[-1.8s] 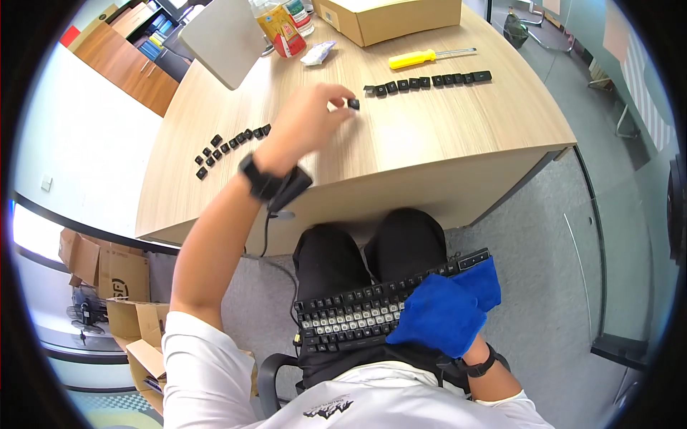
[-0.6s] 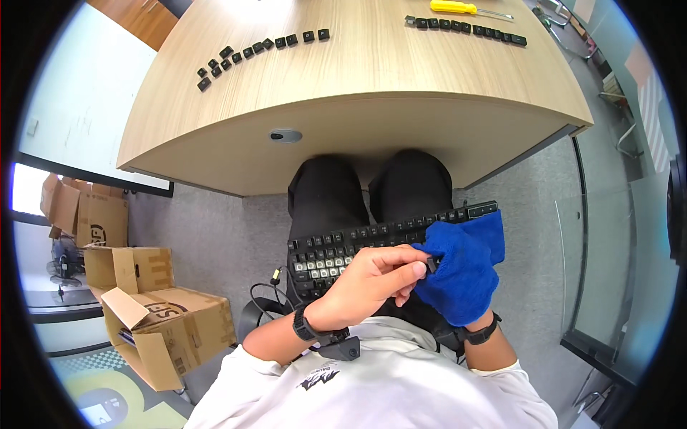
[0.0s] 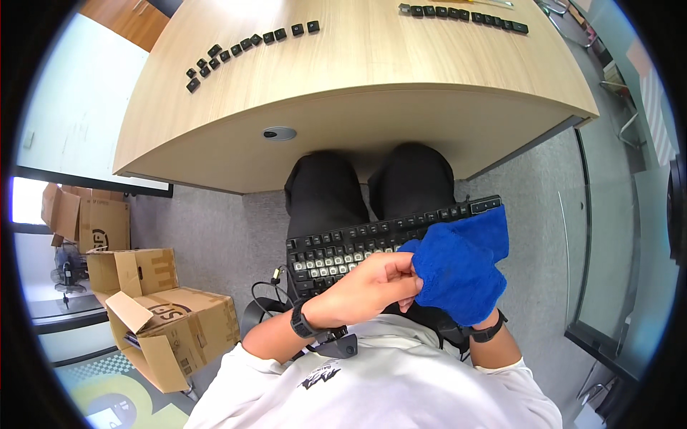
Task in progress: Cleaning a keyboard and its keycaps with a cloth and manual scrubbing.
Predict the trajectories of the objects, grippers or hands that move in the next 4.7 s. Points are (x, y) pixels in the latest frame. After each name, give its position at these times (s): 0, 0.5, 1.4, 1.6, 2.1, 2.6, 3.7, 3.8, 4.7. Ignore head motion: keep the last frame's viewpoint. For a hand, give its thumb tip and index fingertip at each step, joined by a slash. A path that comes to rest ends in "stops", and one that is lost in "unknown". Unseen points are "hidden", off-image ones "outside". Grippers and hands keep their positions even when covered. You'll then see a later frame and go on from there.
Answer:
black keycap: (427, 272) (423, 275) (419, 266) (419, 262) (317, 257) (313, 272) hidden hidden hidden
black keycap: (405, 9) (405, 9) (405, 9) (405, 9) (405, 9) (405, 9) (405, 9) (405, 9) (383, 6)
left hand: (422, 286)/(430, 289) (416, 274)/(422, 282) (409, 271)/(412, 265) (404, 273)/(410, 261) (310, 265)/(313, 255) (311, 277)/(313, 270) (307, 272)/(296, 274) (306, 272)/(295, 274) (384, 11)/(382, 9)
right hand: (406, 280)/(420, 270) (416, 267)/(425, 256) (407, 268)/(420, 258) (406, 267)/(419, 257) (419, 289)/(428, 277) (412, 277)/(415, 264) (412, 262)/(419, 257) (413, 263)/(421, 258) (414, 267)/(408, 255)

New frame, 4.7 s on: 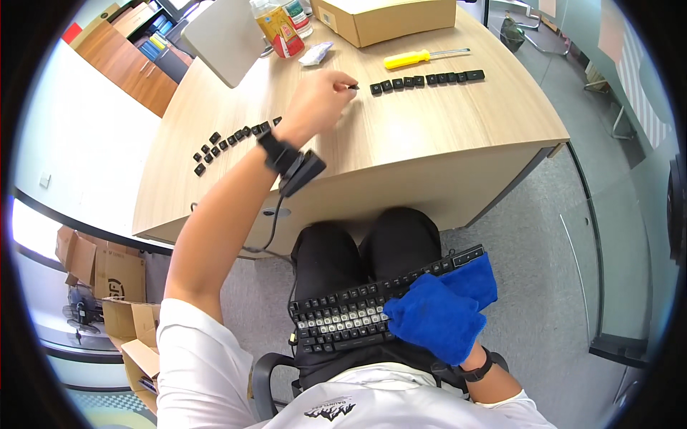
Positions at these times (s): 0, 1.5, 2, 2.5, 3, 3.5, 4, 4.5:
black keycap: (353, 87) (393, 334) (391, 329) hidden hidden hidden hidden hidden
left hand: (354, 93)/(353, 90) (384, 331)/(377, 314) (384, 329)/(391, 333) (380, 333)/(384, 337) (377, 338)/(390, 336) (389, 343)/(403, 337) stops
right hand: (405, 320)/(399, 310) (394, 324)/(403, 307) (383, 322)/(389, 326) (384, 336)/(385, 339) (383, 340)/(387, 334) (387, 341)/(395, 336) (391, 338)/(396, 330) (389, 341)/(399, 332)

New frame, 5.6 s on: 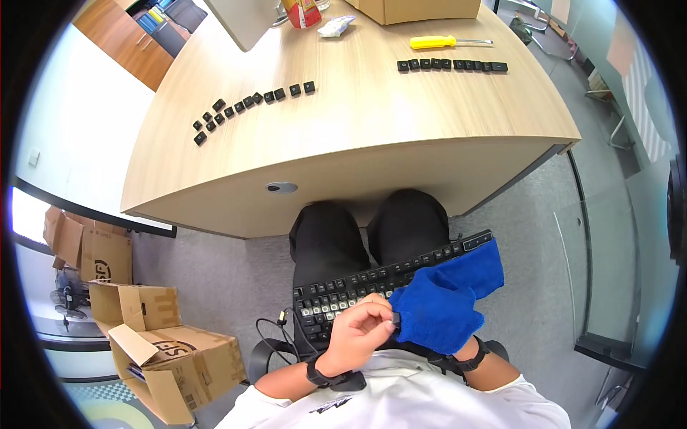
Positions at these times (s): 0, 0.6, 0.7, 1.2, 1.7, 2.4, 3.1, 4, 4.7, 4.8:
black keycap: (396, 319) (392, 322) (391, 323) (388, 326) (312, 303) hidden hidden hidden hidden hidden
left hand: (394, 322)/(389, 318) (389, 331)/(387, 322) (389, 331)/(389, 319) (391, 338)/(396, 315) (312, 311)/(306, 300) (333, 323)/(329, 315) stops
right hand: (398, 314)/(409, 310) (397, 328)/(394, 314) (399, 325)/(395, 317) (394, 326)/(398, 305) (412, 314)/(429, 304) (415, 308)/(425, 291) (411, 302)/(423, 280) (426, 308)/(428, 280) (416, 303)/(418, 277) (414, 302)/(415, 277)

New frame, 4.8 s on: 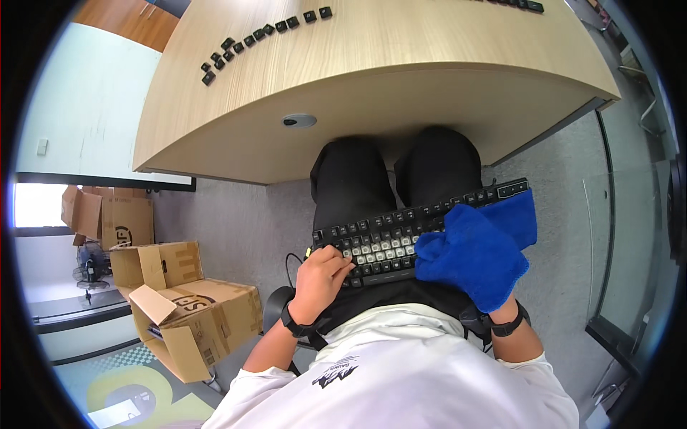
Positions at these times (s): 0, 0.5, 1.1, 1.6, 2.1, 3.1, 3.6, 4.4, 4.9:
blue cloth: (480, 250) (480, 246) (480, 245) (480, 263) (473, 266) (480, 262) (479, 259) (478, 256) (476, 254)
black keycap: outside outside outside (435, 119) (410, 285) hidden (425, 284) (417, 276) (413, 271)
left hand: (350, 266)/(348, 262) (384, 114)/(384, 102) (422, 1)/(412, 3) (418, 281)/(422, 267) (405, 286)/(406, 274) (433, 291)/(432, 264) (419, 287)/(422, 255) (415, 277)/(416, 266) (419, 280)/(417, 263)
right hand: (443, 251)/(446, 223) (441, 251)/(439, 246) (431, 261)/(435, 253) (420, 285)/(417, 280) (412, 281)/(429, 278) (432, 271)/(439, 267) (422, 278)/(432, 260) (427, 269)/(429, 252) (423, 273)/(424, 262)

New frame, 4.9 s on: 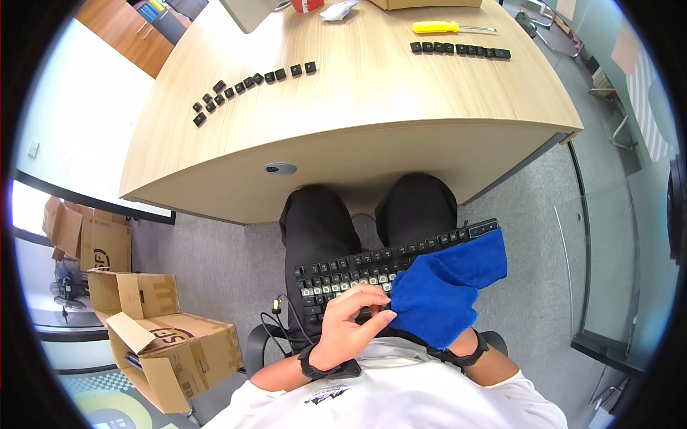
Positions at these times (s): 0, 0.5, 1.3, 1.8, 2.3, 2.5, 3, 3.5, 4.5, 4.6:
blue cloth: (443, 289) (443, 290) (446, 290) (448, 289) (449, 283) (446, 283) (464, 291) (457, 294) stops
black keycap: (385, 307) (368, 292) hidden hidden hidden hidden hidden hidden hidden hidden
black keycap: (416, 47) (416, 47) (416, 47) (416, 47) (416, 47) (407, 49) (409, 291) (415, 308) (417, 313) (417, 313)
left hand: (391, 315)/(389, 299) (363, 300)/(364, 283) (339, 305)/(340, 296) (336, 302)/(340, 292) (408, 52)/(399, 48) (408, 50)/(399, 48) (398, 298)/(402, 285) (403, 304)/(406, 292) (410, 316)/(417, 278) (411, 315)/(417, 277)
right hand: (395, 308)/(396, 298) (400, 299)/(406, 288) (399, 308)/(404, 293) (408, 301)/(412, 289) (409, 297)/(408, 284) (402, 300)/(405, 278) (414, 296)/(418, 284) (402, 308)/(411, 300) (408, 303)/(414, 295) (409, 300)/(417, 291)

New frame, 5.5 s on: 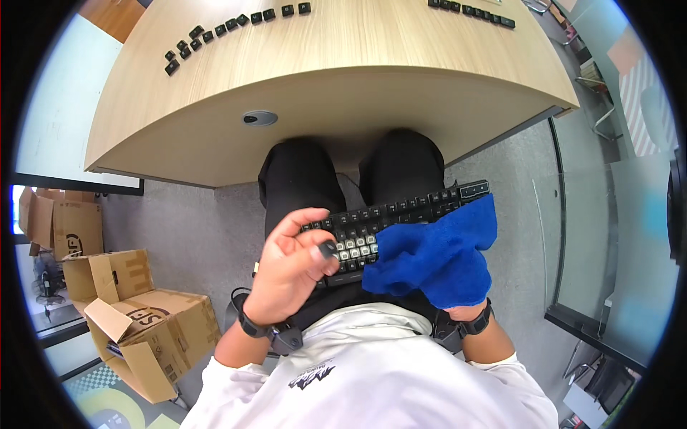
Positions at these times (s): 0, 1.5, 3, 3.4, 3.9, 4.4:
blue cloth: (440, 255) (446, 261) (467, 245) stops
black keycap: (327, 249) (403, 266) (339, 260) (338, 259) (339, 259) hidden
left hand: (315, 251)/(319, 209) (394, 273)/(391, 254) (337, 270)/(335, 257) (337, 266)/(334, 256) (337, 268)/(336, 259) (334, 265)/(334, 254)
right hand: (389, 266)/(388, 260) (453, 235)/(406, 220) (471, 238)/(455, 225) (464, 250)/(452, 235) (464, 251)/(456, 235) (471, 252)/(469, 235)

